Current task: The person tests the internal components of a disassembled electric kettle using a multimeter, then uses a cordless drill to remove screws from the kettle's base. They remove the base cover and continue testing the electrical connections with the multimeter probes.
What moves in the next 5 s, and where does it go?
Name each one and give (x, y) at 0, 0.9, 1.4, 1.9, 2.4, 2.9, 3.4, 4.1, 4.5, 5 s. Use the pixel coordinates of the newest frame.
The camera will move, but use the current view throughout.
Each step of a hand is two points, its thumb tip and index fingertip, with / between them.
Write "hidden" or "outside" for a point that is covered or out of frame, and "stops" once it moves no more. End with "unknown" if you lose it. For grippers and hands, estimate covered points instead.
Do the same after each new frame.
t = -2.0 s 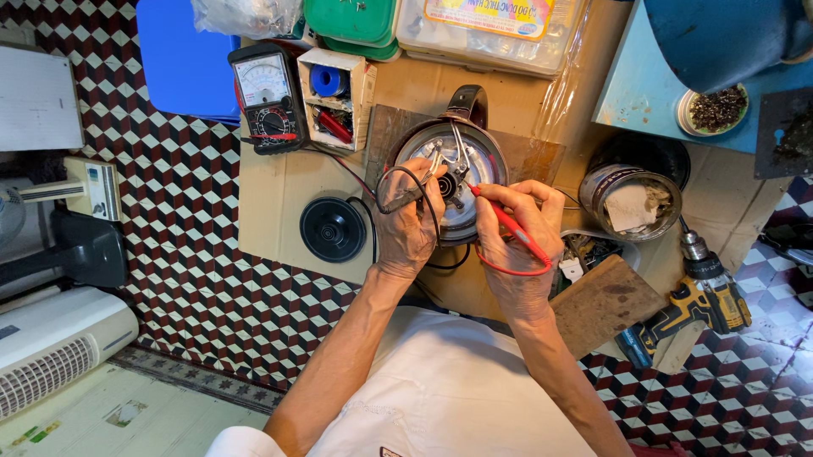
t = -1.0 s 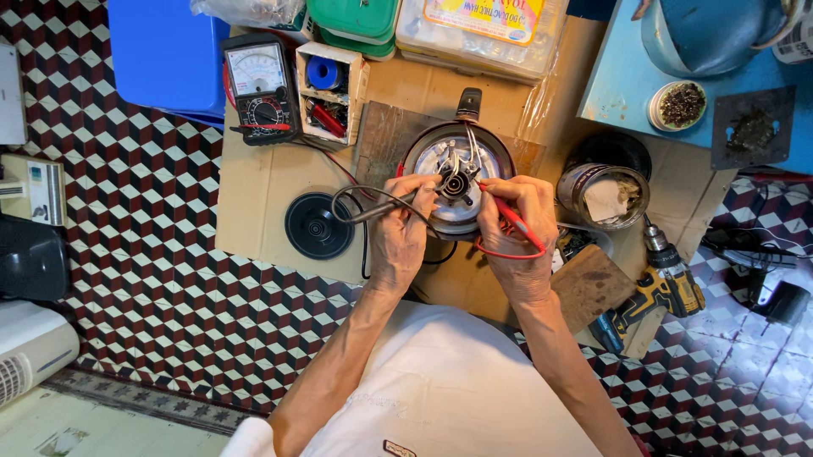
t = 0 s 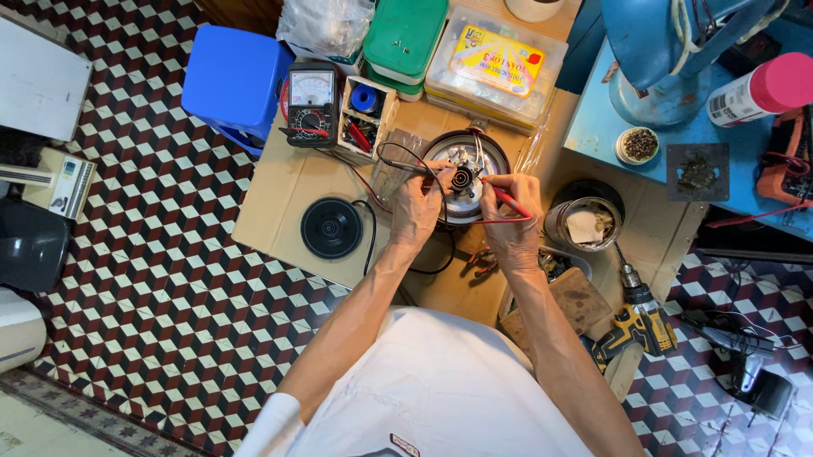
black multimeter probe: (410, 173) (422, 167) (421, 160) (420, 160) (422, 157) (423, 160) (422, 159) (422, 163) (420, 168) (402, 155)
red multimeter probe: (508, 199) (510, 189) (512, 189) (513, 189) (518, 186) (517, 187) (521, 190) (521, 192) (510, 171) (513, 183)
left hand: (450, 172)/(448, 170) (455, 167)/(453, 165) (450, 162)/(452, 163) (449, 161)/(451, 161) (454, 163)/(454, 164) (455, 163)/(455, 164) (455, 165)/(457, 165) (452, 167)/(452, 166) (450, 172)/(450, 171) (434, 152)/(445, 152)
right hand: (487, 186)/(491, 182) (490, 179)/(495, 175) (488, 178)/(493, 172) (488, 178)/(493, 172) (492, 175)/(496, 172) (495, 175)/(499, 173) (495, 178)/(498, 177) (493, 180)/(495, 177) (483, 155)/(488, 147) (489, 166)/(490, 160)

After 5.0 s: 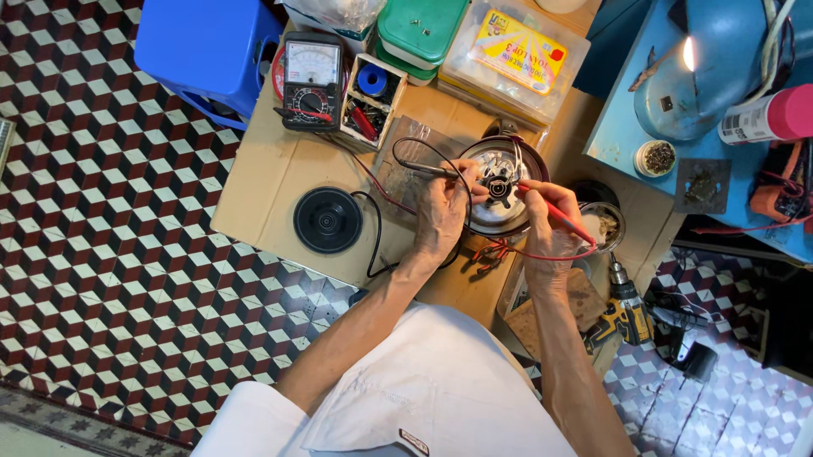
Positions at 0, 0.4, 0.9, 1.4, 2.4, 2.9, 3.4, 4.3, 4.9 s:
black multimeter probe: (434, 170) (455, 142) (449, 142) (465, 136) stops
red multimeter probe: (556, 213) (556, 218) (555, 215) (554, 219) (560, 233) (560, 238) (560, 236) (550, 231) (548, 229)
left hand: (473, 171)/(479, 170) (492, 153)/(490, 146) (485, 153)/(483, 156) (503, 143)/(498, 135) (510, 146)/(502, 143) stops
right hand: (533, 193)/(533, 186) (534, 200)/(532, 193) (533, 198)/(531, 192) (530, 203)/(530, 194) (539, 211)/(540, 204) (538, 212)/(548, 205) (541, 215)/(548, 206) (526, 214)/(531, 207) (525, 212)/(530, 205)

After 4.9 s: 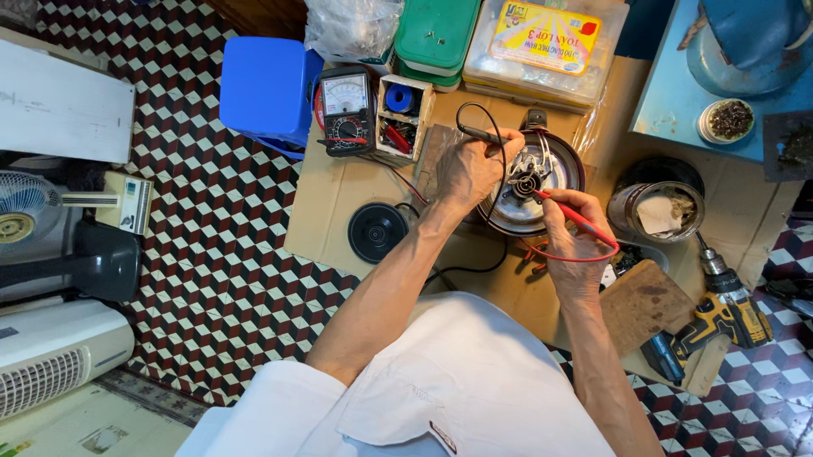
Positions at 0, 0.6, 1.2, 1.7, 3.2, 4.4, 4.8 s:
black multimeter probe: (481, 135) (482, 135) (484, 132) (481, 134) (475, 182) (455, 185) (450, 184)
red multimeter probe: (577, 218) (584, 220) (583, 218) (581, 219) (597, 216) (588, 220) (588, 211)
left hand: (519, 141)/(516, 137) (519, 143)/(516, 138) (519, 140)/(515, 134) (518, 142)/(515, 138) (519, 186)/(513, 184) (502, 183)/(496, 181) (499, 182)/(493, 179)
right hand: (549, 202)/(554, 195) (554, 204)/(559, 198) (554, 202)/(558, 197) (552, 203)/(558, 197) (568, 197)/(572, 191) (561, 202)/(563, 197) (562, 193)/(566, 186)

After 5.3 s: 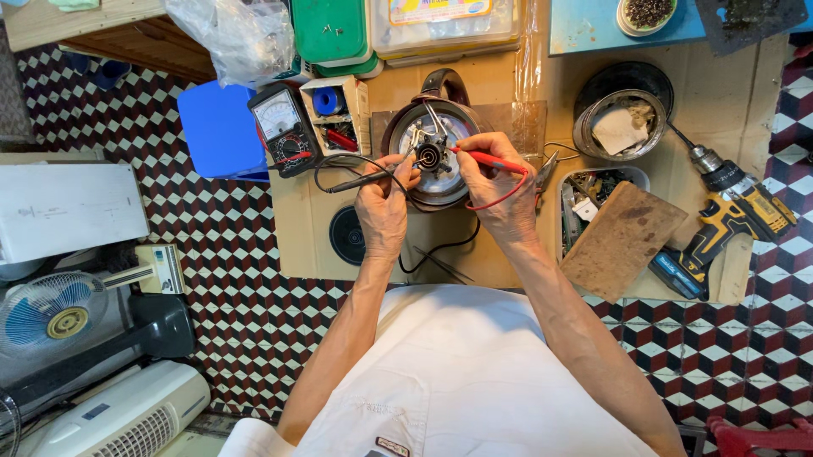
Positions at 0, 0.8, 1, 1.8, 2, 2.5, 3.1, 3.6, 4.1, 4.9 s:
black multimeter probe: (362, 180) (363, 181) (364, 183) (369, 181) (369, 183) (377, 181) (394, 177) stops
red multimeter probe: (492, 160) (497, 163) (495, 162) (494, 166) (497, 167) (509, 165) (485, 186) (476, 209) (493, 206) (488, 206)
left hand: (406, 165)/(405, 161) (408, 167)/(406, 164) (409, 167)/(408, 163) (411, 167)/(407, 164) (411, 168)/(409, 164) (420, 167)/(418, 164) (431, 163)/(427, 161) stops
right hand: (462, 153)/(466, 146) (463, 154)/(467, 147) (463, 155)/(467, 148) (462, 156)/(464, 150) (465, 159)/(469, 155) (476, 154)/(479, 150) (465, 171)/(465, 157) (468, 192)/(451, 167) (478, 178)/(456, 152) (474, 173)/(459, 154)

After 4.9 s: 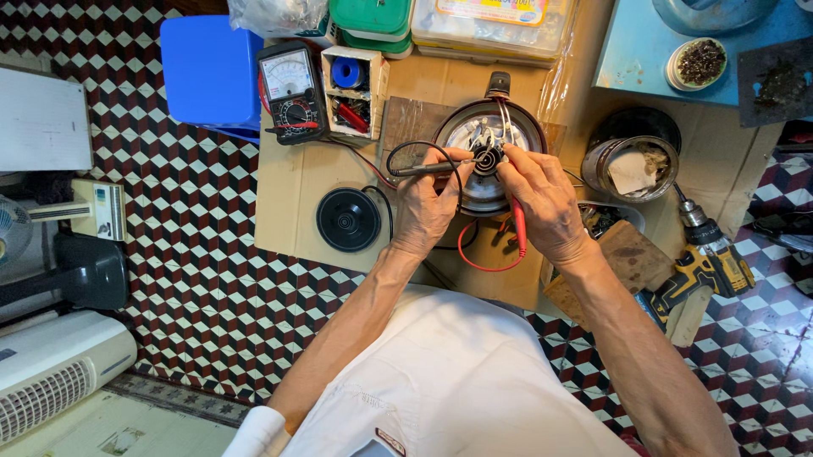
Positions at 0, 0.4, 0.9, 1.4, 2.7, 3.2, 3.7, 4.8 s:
black multimeter probe: (429, 169) (430, 167) (427, 169) (431, 169) (430, 168) (431, 168) (430, 167) (386, 259)
red multimeter probe: (518, 220) (557, 189) (564, 191) (545, 191) (548, 188) (552, 188) (550, 187) (490, 295)
left hand: (471, 167)/(463, 158) (471, 168)/(464, 159) (469, 166)/(467, 158) (470, 169)/(465, 158) (471, 166)/(467, 158) (471, 166)/(466, 157) (472, 166)/(468, 158) (397, 251)/(402, 235)
right hand: (508, 182)/(504, 161) (539, 142)/(549, 128) (529, 171)/(539, 159) (512, 169)/(522, 159) (513, 169)/(523, 159) (515, 167)/(525, 158) (516, 168)/(525, 160) (482, 280)/(474, 254)

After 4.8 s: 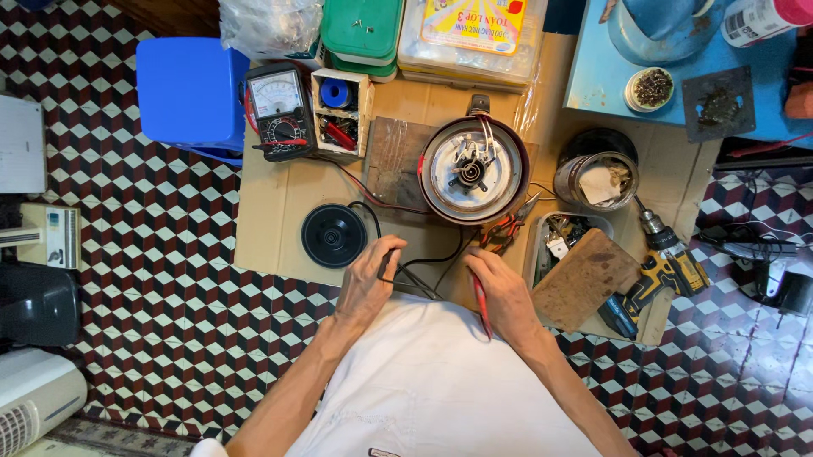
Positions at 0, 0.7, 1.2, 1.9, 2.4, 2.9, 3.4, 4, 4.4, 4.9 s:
disassembled electric kettle: (474, 170) (465, 168) (466, 169) (460, 129) (466, 141) (474, 139) (480, 136) (496, 113) (504, 97) (503, 94)
black multimeter probe: (384, 264) (402, 262) stops
red multimeter probe: (480, 297) (452, 269) stops
small piece of red tape: (420, 165) (418, 178) (416, 187) (469, 187) (475, 194) (482, 195) (479, 193) (493, 166) (517, 133) (510, 131)
left hand: (394, 256)/(399, 240) (475, 135)/(469, 124) (463, 121)/(464, 101) (430, 148)/(417, 128) (435, 159)/(423, 140) (437, 157)/(421, 131) (437, 152)/(420, 125) (459, 117)/(444, 107) (481, 71)/(458, 78) (482, 72)/(463, 75)
right hand: (475, 279)/(467, 255) (500, 208)/(527, 190) (517, 185)/(519, 158) (594, 282)/(625, 277) (504, 219)/(525, 209) (513, 185)/(515, 174) (475, 204)/(477, 192) (488, 176)/(491, 166) (524, 139)/(518, 129) (505, 141)/(507, 130)

